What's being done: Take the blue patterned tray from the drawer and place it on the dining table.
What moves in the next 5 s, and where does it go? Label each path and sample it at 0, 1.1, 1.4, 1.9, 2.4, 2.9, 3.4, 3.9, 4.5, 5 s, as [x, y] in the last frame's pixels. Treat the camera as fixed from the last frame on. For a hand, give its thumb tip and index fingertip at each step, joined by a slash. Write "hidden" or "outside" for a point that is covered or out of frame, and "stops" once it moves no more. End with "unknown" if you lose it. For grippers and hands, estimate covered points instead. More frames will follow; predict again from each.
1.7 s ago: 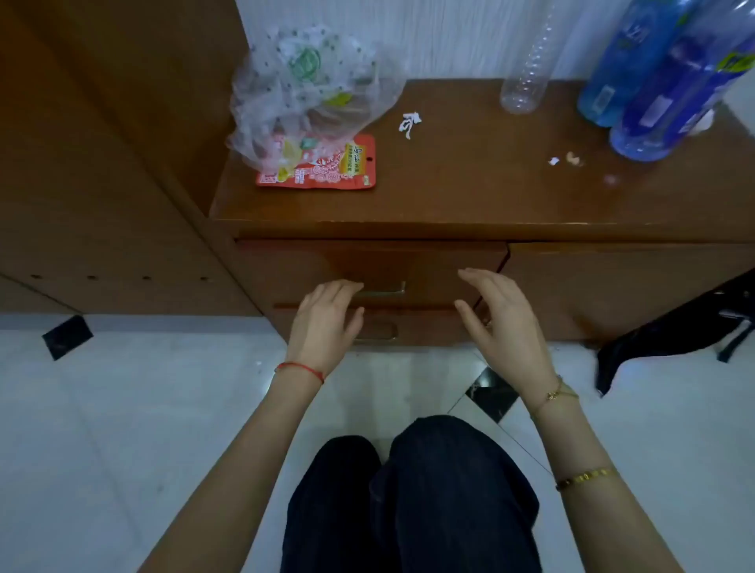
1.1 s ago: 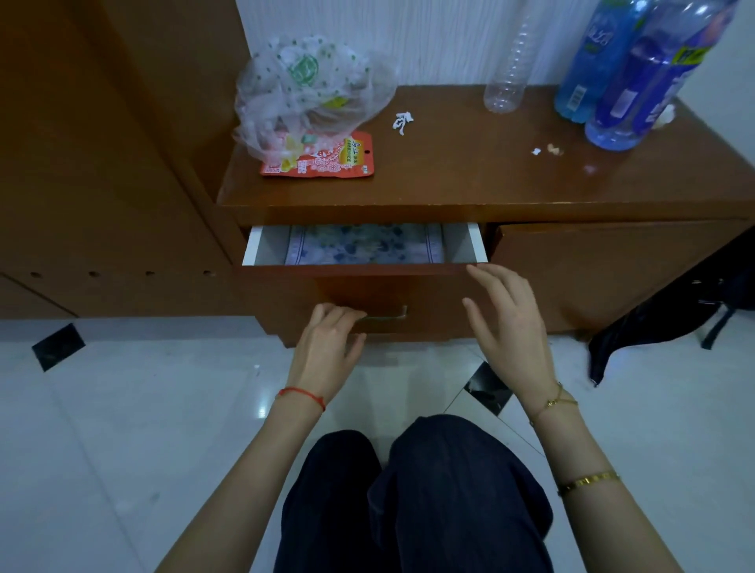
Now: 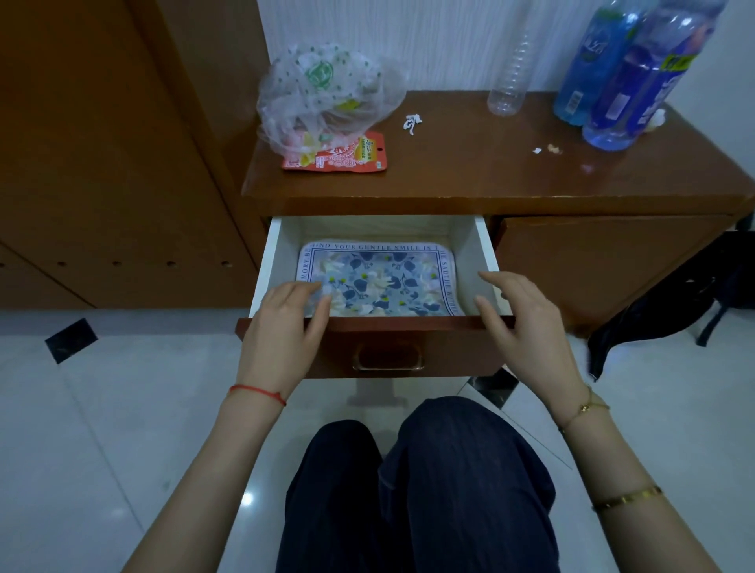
blue floral tray with lettered border: [377, 281] [376, 262] [378, 254] [377, 254] [390, 261] [391, 283] [417, 185] hidden hidden hidden
left hand: [324, 298]/[318, 286] [322, 296]/[307, 307] [308, 295]/[309, 298] [310, 297]/[306, 298] [308, 319]/[287, 309] [302, 373]/[277, 337] [276, 345]/[249, 275] unknown
right hand: [480, 300]/[482, 273] [450, 307]/[461, 307] [464, 300]/[468, 286] [464, 296]/[470, 299] [496, 322]/[498, 305] [519, 354]/[517, 322] [614, 309]/[603, 250] unknown

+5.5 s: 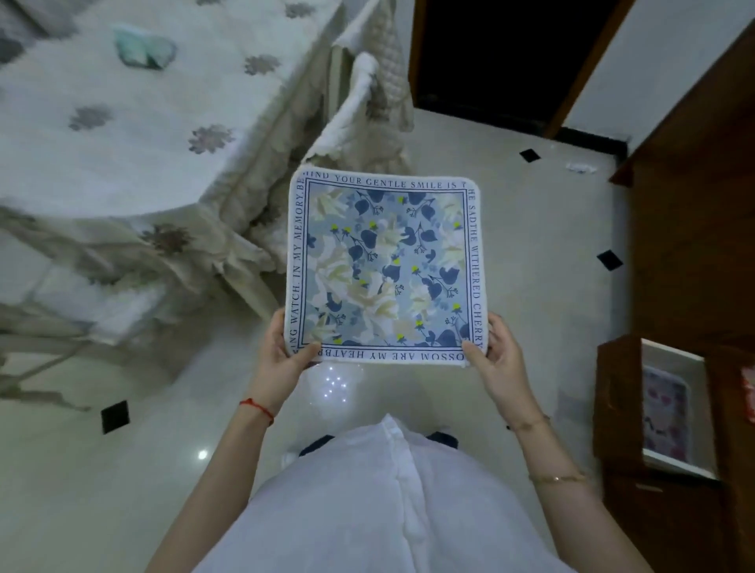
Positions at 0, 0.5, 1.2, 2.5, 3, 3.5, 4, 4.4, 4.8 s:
blue floral tray with lettered border: [386, 266] [155, 297] [42, 180] [59, 147] stops
left hand: [318, 344]/[307, 307] [63, 404]/[36, 366] outside outside outside outside [59, 117]/[70, 102] [52, 116]/[54, 97] [34, 131]/[38, 109]
right hand: [465, 344]/[468, 315] [230, 352]/[226, 324] [104, 210]/[96, 182] [46, 169]/[62, 158] [46, 179]/[65, 168] [53, 134]/[83, 127] [66, 119]/[86, 106] [85, 126]/[107, 109] [47, 135]/[68, 116]

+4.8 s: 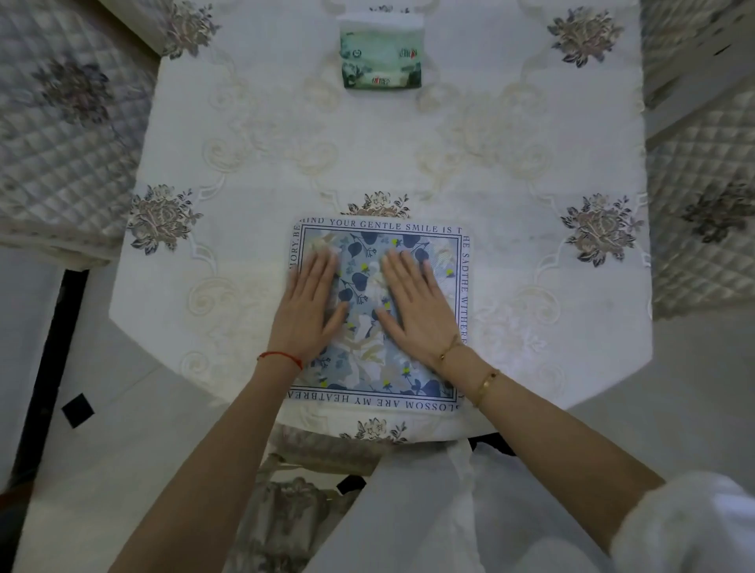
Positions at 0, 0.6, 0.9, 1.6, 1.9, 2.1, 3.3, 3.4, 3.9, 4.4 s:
left hand: [346, 300]/[330, 257] [331, 323]/[302, 280] [346, 371]/[326, 324] [350, 331]/[328, 285] [358, 270]/[342, 224] [356, 269]/[338, 221] [355, 380]/[328, 325] [354, 387]/[325, 336] [341, 392]/[307, 342] [395, 398]/[389, 360]
right hand: [379, 306]/[389, 260] [434, 328]/[457, 282] [367, 382]/[375, 329] [403, 332]/[421, 281] [367, 272]/[387, 226] [380, 276]/[400, 225] [386, 389]/[397, 329] [377, 398]/[387, 338] [442, 403]/[452, 344] [569, 401]/[568, 362]

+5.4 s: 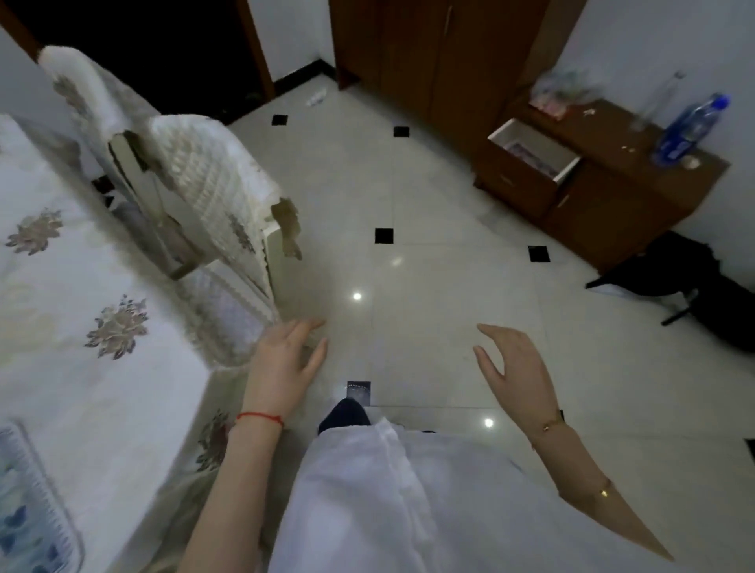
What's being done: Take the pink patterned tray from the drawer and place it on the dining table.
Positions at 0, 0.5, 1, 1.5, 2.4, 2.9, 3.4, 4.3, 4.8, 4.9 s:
left hand: [323, 341]/[321, 326] [427, 218]/[424, 215] [508, 82]/[505, 85] [551, 44]/[556, 37] [532, 98]/[535, 97] [510, 146]/[509, 145] [505, 155]/[503, 153] [501, 146]/[496, 143] stops
right hand: [480, 349]/[482, 331] [544, 281]/[551, 268] [597, 153]/[606, 145] [626, 98]/[632, 92] [571, 124]/[575, 127] [539, 169]/[544, 174] [538, 179]/[544, 182] [544, 170]/[553, 169] [540, 172]/[547, 174] [541, 171]/[547, 173]

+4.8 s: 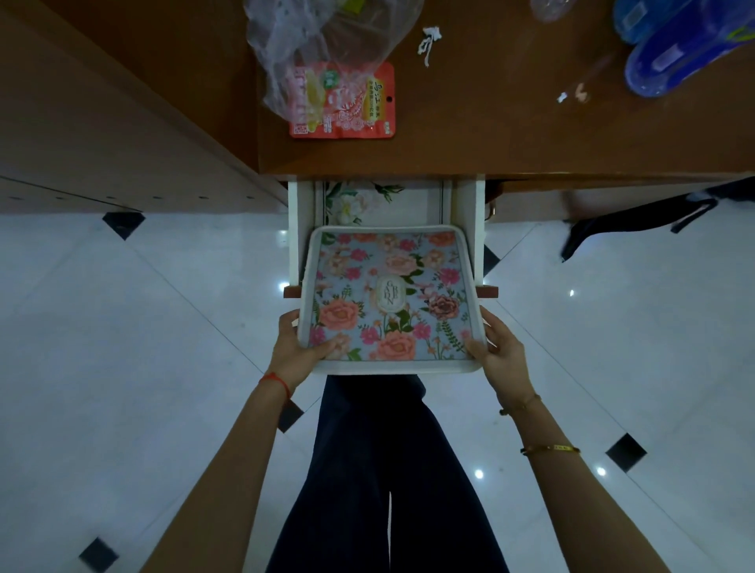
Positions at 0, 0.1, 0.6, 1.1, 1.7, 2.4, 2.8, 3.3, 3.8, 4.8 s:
pink rose patterned tray: [389, 297] [390, 295] [395, 301] [469, 399] outside outside outside outside outside outside
left hand: [339, 344]/[309, 314] [337, 343]/[310, 311] [311, 366]/[291, 317] [265, 487]/[228, 395] [239, 562]/[252, 407] outside outside outside outside outside
right hand: [466, 337]/[473, 311] [464, 335]/[473, 310] [492, 360]/[503, 321] [653, 572]/[691, 499] outside outside outside outside outside outside

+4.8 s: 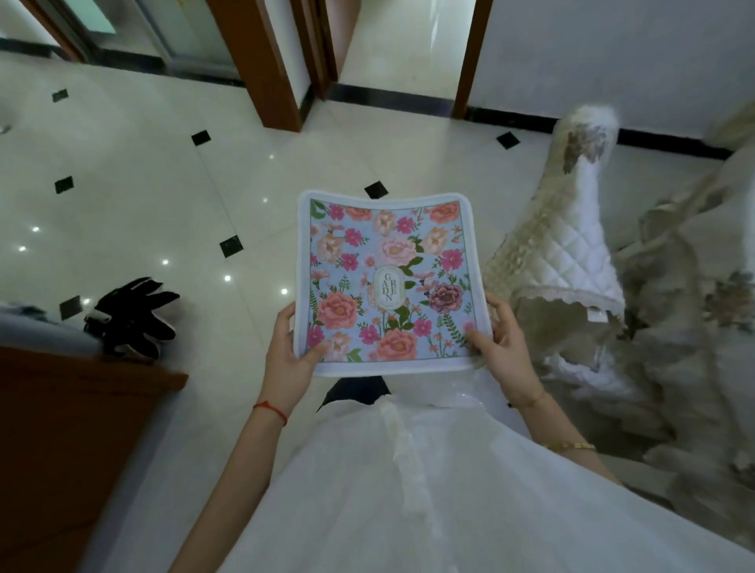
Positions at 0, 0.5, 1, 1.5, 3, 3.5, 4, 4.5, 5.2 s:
pink rose patterned tray: [388, 285] [420, 116] [502, 36] outside outside outside outside outside outside
left hand: [329, 341]/[308, 305] [364, 148]/[357, 118] [445, 51]/[449, 25] outside outside outside outside outside outside
right hand: [466, 324]/[475, 301] [470, 157]/[482, 140] [530, 80]/[548, 75] [661, 23]/[679, 23] outside outside outside outside outside

